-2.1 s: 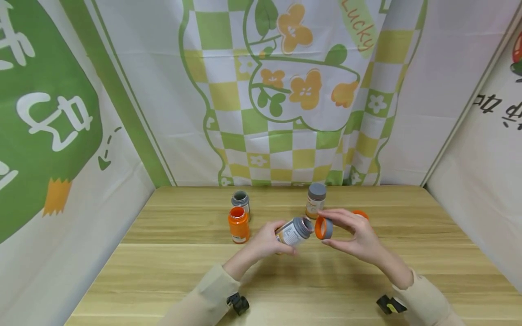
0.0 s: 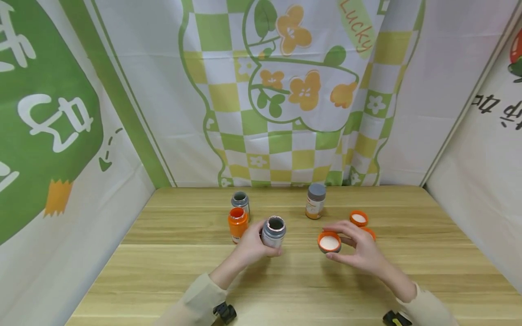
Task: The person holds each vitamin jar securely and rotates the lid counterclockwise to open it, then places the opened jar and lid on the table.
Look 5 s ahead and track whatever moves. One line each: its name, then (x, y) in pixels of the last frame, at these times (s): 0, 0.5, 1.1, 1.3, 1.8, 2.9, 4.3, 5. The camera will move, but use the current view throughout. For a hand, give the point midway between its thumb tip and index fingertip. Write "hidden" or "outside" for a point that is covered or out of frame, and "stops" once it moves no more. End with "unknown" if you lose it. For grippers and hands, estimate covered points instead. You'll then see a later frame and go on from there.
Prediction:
gray vitamin jar with white label: (273, 233) (269, 235) (263, 236) (261, 236) (257, 236) (249, 239) (236, 243) (232, 243)
gray and orange jar lid: (329, 243) (332, 246) (338, 245) (342, 245) (349, 249) (366, 253) (374, 252) (374, 252)
left hand: (273, 236) (268, 236) (264, 238) (261, 238) (256, 237) (247, 240) (233, 243) (229, 244)
right hand: (317, 240) (318, 244) (322, 244) (326, 244) (333, 245) (350, 250) (358, 249) (359, 250)

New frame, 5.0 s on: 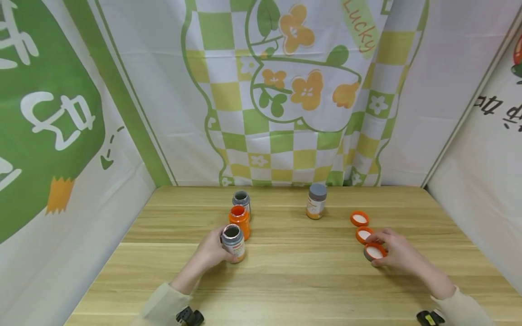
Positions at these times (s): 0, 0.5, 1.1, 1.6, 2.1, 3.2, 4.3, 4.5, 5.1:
left hand: (229, 243) (228, 240) (230, 240) (230, 239) (227, 234) (255, 223) (288, 205) (290, 201) (292, 197)
right hand: (360, 250) (360, 249) (361, 249) (361, 249) (358, 245) (338, 238) (317, 228) (313, 226) (305, 226)

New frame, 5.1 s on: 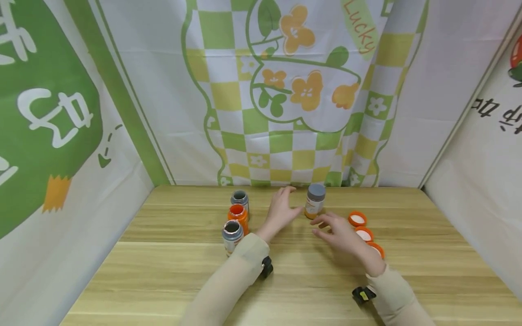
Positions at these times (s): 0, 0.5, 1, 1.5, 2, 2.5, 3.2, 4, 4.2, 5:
gray vitamin jar with white label: (314, 206) (314, 206) (314, 206) (314, 205) (313, 205) (308, 207) (302, 201) (301, 206) (300, 209) (297, 220)
gray and orange jar lid: (316, 191) (316, 191) (316, 191) (316, 191) (315, 191) (310, 193) (309, 188) (310, 193) (312, 197) (311, 212)
left hand: (291, 197) (296, 198) (302, 200) (305, 202) (306, 202) (302, 204) (297, 202) (297, 207) (297, 210) (293, 222)
right hand: (304, 226) (301, 228) (301, 227) (303, 227) (304, 226) (304, 225) (306, 217) (309, 207) (310, 206) (304, 202)

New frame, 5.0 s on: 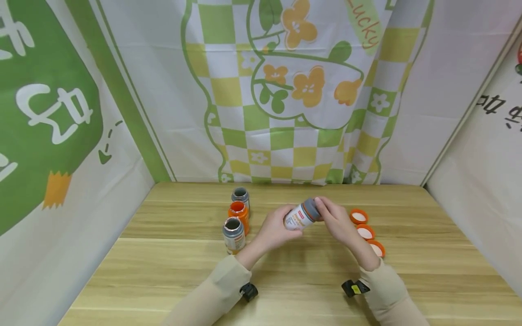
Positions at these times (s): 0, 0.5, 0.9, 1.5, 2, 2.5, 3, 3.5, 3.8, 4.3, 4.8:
gray vitamin jar with white label: (298, 218) (296, 223) (296, 222) (297, 222) (298, 224) (299, 226) (298, 226) (300, 225) (301, 225) (302, 226) (302, 229)
gray and orange jar lid: (312, 210) (310, 217) (310, 217) (311, 217) (312, 219) (313, 221) (313, 221) (315, 222) stops
left hand: (293, 220) (291, 224) (291, 223) (292, 224) (293, 227) (295, 231) (295, 230) (296, 231) (297, 232) (297, 233) (298, 237)
right hand: (305, 200) (296, 204) (295, 205) (297, 207) (300, 208) (302, 210) (303, 210) (304, 210) (306, 210) stops

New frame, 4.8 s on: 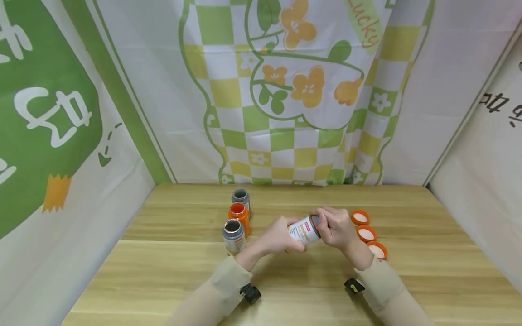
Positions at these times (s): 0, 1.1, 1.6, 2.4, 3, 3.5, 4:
right hand: (307, 215) (304, 209) (301, 210) (301, 212) (300, 214) (300, 219) (302, 225)

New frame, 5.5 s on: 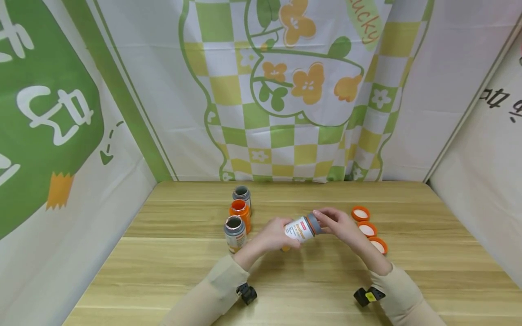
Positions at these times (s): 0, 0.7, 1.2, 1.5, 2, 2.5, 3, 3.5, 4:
right hand: (306, 211) (304, 215) (303, 216) (304, 221) (305, 225) (305, 223) (301, 217) (302, 219) (303, 224)

